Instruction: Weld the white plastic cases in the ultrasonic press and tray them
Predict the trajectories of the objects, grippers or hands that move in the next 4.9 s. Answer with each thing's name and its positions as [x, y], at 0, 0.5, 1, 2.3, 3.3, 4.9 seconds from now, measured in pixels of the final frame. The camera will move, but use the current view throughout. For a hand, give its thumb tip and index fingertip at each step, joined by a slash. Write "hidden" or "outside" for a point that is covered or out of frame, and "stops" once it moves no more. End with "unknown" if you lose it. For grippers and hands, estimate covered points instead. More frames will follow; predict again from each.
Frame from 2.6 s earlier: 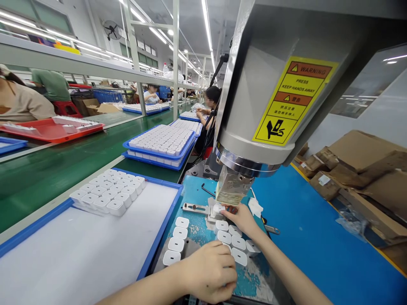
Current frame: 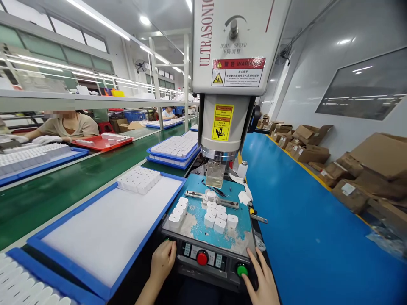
white plastic case: [232, 221] [231, 220] [233, 220] [209, 195] hidden [213, 195]
left hand: [201, 254]/[200, 240] [198, 232]/[197, 241] [203, 200]/[203, 202] [195, 205]/[190, 196] [181, 246]/[178, 261] [214, 192]/[208, 192]
right hand: [245, 270]/[247, 248] [236, 223]/[233, 217] [239, 221]/[237, 220] [213, 195]/[211, 197] [234, 216]/[228, 212] [229, 210]/[224, 207]

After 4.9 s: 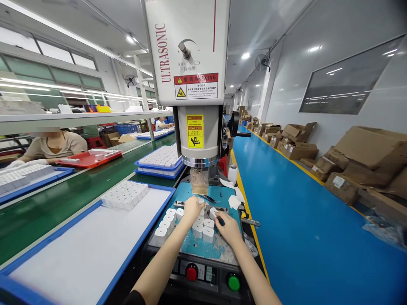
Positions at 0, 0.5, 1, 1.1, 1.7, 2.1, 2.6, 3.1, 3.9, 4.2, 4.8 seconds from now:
white plastic case: [201, 204] [186, 206] [181, 221] [181, 220] [177, 220] stops
white plastic case: [214, 213] [206, 202] [197, 204] [198, 204] [197, 204] [197, 204] hidden hidden [185, 201] [177, 227] [177, 228]
white plastic case: [209, 224] [209, 224] [209, 224] [209, 224] [209, 224] [209, 224] [208, 223] [218, 217] [214, 207] [201, 202] [199, 204]
left hand: [203, 201]/[197, 201] [189, 208]/[182, 205] [182, 222]/[179, 216] [182, 222]/[179, 216] [173, 244]/[175, 243] [163, 258]/[161, 273] [164, 258]/[163, 275] [183, 213]/[181, 211] [189, 201]/[182, 203] [179, 229]/[174, 227] [179, 232]/[174, 219]
right hand: [218, 218]/[214, 215] [212, 205]/[208, 202] [204, 204]/[199, 201] [203, 203]/[198, 202] [202, 199]/[203, 203] [217, 256]/[216, 252] [213, 227]/[208, 222] [220, 222]/[217, 215] [219, 209]/[216, 203] [206, 201]/[203, 198] [204, 204]/[199, 201]

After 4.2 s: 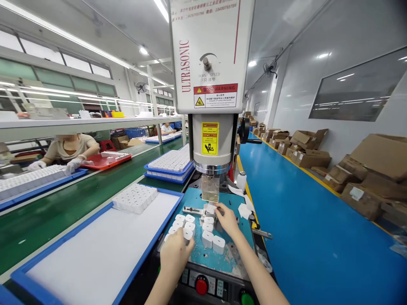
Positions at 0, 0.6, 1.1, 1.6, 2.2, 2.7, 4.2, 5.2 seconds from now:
white plastic case: [211, 208] [209, 211] [208, 210] [209, 212] [209, 212] [209, 212] [186, 243] [185, 244]
white plastic case: [218, 244] [218, 244] [218, 244] [218, 244] [219, 244] [227, 236] [212, 210] [206, 210]
left hand: [189, 235]/[183, 233] [189, 239]/[184, 225] [174, 258]/[174, 250] [173, 264]/[168, 277] [185, 245]/[183, 257] [204, 213]/[198, 214] [187, 250]/[183, 255] unknown
right hand: [217, 208]/[212, 204] [214, 211]/[209, 207] [212, 210]/[210, 210] [227, 267]/[224, 260] [223, 244]/[222, 243] [233, 237]/[231, 234] [216, 209]/[215, 207] [210, 211]/[208, 211]

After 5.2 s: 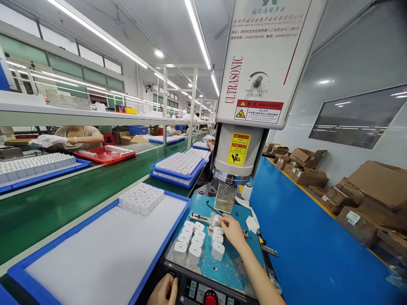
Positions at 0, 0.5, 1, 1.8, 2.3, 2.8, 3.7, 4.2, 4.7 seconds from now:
white plastic case: [218, 219] [218, 220] hidden hidden [220, 216] [210, 223] [214, 230] stops
white plastic case: [218, 251] [218, 251] [218, 251] [242, 249] [242, 248] [242, 249] [230, 220] [217, 219] [217, 219]
right hand: [221, 221]/[217, 220] [235, 229]/[232, 229] [236, 271]/[235, 260] [247, 252]/[246, 253] [248, 250]/[246, 251] [247, 251]/[246, 252] [236, 223]/[232, 222] [224, 220]/[220, 220] [244, 291]/[241, 282]

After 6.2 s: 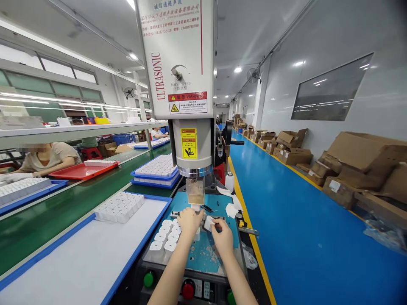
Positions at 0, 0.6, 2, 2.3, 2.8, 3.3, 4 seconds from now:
white plastic case: [195, 208] [192, 233] stops
white plastic case: [209, 223] [200, 211] [196, 213] [196, 213] [196, 213] [196, 213] hidden
white plastic case: hidden hidden [206, 236] [212, 238] stops
left hand: [202, 209]/[192, 211] [189, 236]/[186, 225] [191, 248]/[191, 240] [190, 238]/[190, 238] [194, 242]/[193, 252] [161, 269]/[149, 289] [190, 225]/[189, 233]
right hand: [214, 224]/[212, 222] [206, 212]/[202, 210] [211, 238]/[206, 231] [217, 241]/[215, 234] [217, 243]/[213, 234] [219, 272]/[214, 262] [219, 242]/[215, 236]

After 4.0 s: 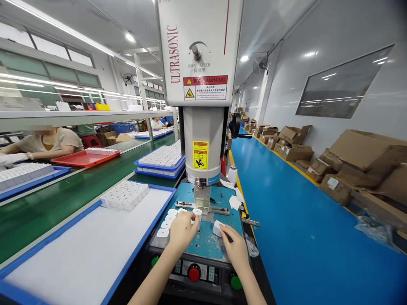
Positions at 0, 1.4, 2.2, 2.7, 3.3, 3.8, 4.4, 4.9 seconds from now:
white plastic case: [219, 229] [212, 205] [198, 204] [198, 205] hidden hidden [202, 202] [197, 231]
left hand: [196, 215]/[195, 222] [196, 232]/[190, 221] [163, 251]/[165, 244] [164, 256]/[166, 255] [168, 271]/[174, 270] [197, 216]/[191, 209] [205, 199]/[197, 200] [201, 233]/[190, 232]
right hand: [223, 232]/[220, 225] [216, 207]/[212, 203] [202, 202]/[202, 204] [219, 261]/[216, 253] [217, 233]/[217, 242] [215, 229]/[219, 240] [217, 226]/[219, 237] [209, 246]/[208, 226]

